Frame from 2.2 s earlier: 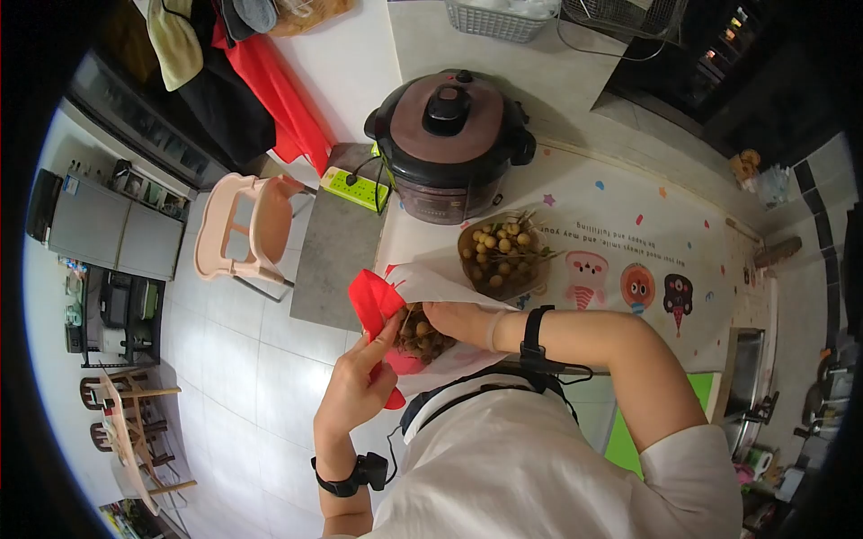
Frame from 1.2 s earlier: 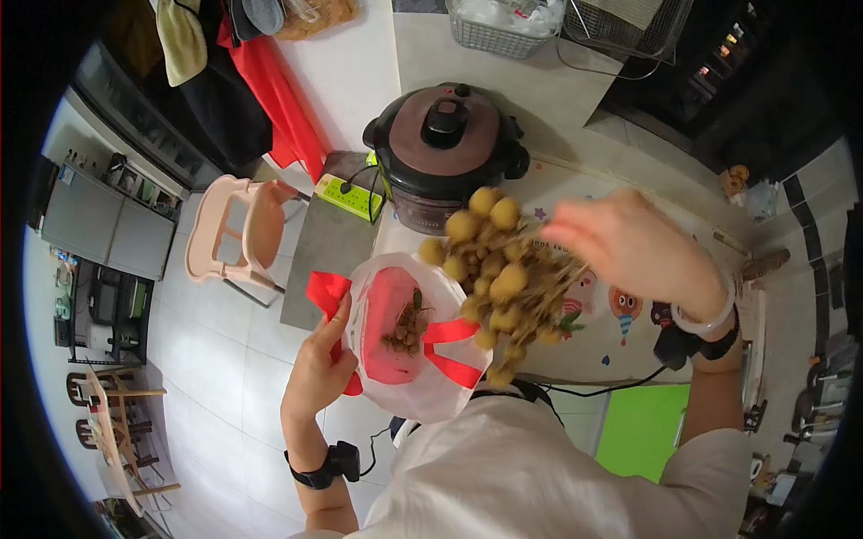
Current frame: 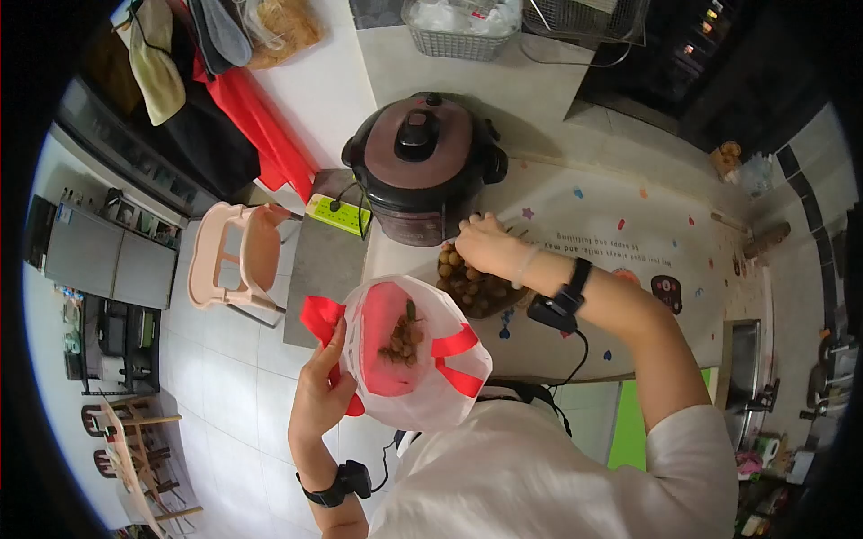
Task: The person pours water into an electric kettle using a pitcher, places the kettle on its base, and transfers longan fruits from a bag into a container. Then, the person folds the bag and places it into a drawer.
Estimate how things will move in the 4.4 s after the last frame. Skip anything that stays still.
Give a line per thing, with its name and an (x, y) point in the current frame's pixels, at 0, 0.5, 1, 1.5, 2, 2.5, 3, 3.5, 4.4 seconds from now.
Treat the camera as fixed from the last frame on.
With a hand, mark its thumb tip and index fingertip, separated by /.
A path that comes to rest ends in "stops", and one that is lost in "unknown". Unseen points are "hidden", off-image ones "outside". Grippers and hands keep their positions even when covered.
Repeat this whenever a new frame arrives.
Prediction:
white and red tote bag: (410, 352) (427, 360) (419, 363) (416, 351) (409, 346) (412, 347) (408, 346) (407, 344) (434, 351)
small bunch of longans: (403, 340) (398, 352) (403, 334) (428, 360) (511, 233) (494, 247) (482, 234) (475, 248) (504, 249)
left hand: (342, 377)/(342, 320) (376, 381)/(379, 323) (377, 384)/(386, 327) (358, 373)/(360, 314) (346, 369)/(347, 310) (349, 369)/(350, 308) (344, 370)/(346, 312) (350, 366)/(350, 307) (386, 369)/(397, 303)
right hand: (471, 257)/(473, 243) (403, 332)/(399, 327) (416, 339)/(413, 335) (456, 337)/(460, 337) (534, 230)/(533, 242) (507, 236)/(512, 242) (505, 217)/(502, 214) (496, 245)/(500, 245) (388, 353)/(378, 343)

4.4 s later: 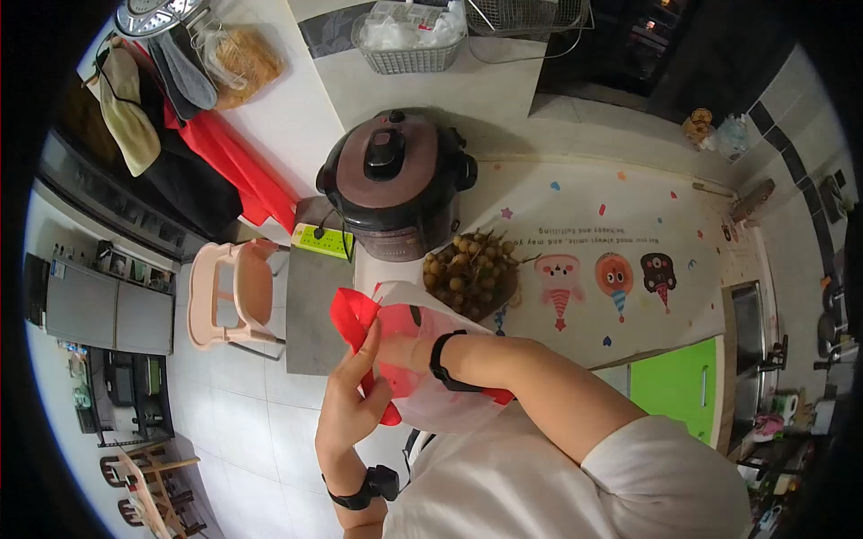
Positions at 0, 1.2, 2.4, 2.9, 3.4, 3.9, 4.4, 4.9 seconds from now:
white and red tote bag: (421, 361) (408, 345) (464, 434) (644, 495) (774, 401) (820, 369) (812, 316) (807, 385)
left hand: (378, 384)/(378, 319) (353, 374)/(351, 309) (393, 471)/(410, 411) (607, 519)/(652, 465) (799, 400)/(816, 365) (829, 352)/(835, 337) (801, 265)/(804, 269) (806, 329)/(804, 334)
right hand: (387, 370)/(376, 361) (395, 382)/(391, 373) (520, 364)/(494, 305) (605, 409)/(579, 404) (755, 426)/(750, 411) (795, 388)/(785, 375) (806, 371)/(805, 355) (805, 421)/(803, 418)

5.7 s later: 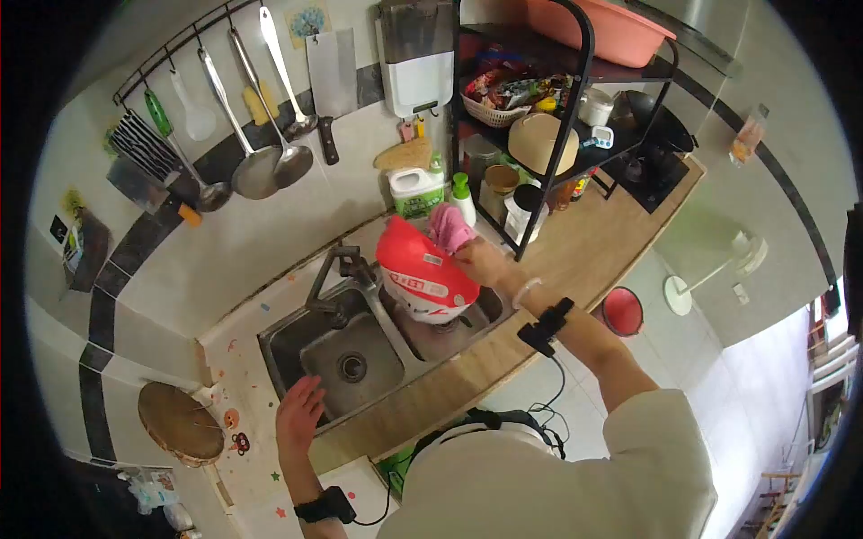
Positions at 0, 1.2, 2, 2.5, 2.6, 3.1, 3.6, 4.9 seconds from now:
white and red tote bag: (426, 272) (541, 491) outside outside outside outside outside hidden
left hand: (295, 394)/(305, 377) (563, 525)/(542, 515) outside outside outside outside outside outside
right hand: (455, 255)/(454, 251) (511, 474)/(514, 471) outside outside outside outside outside outside

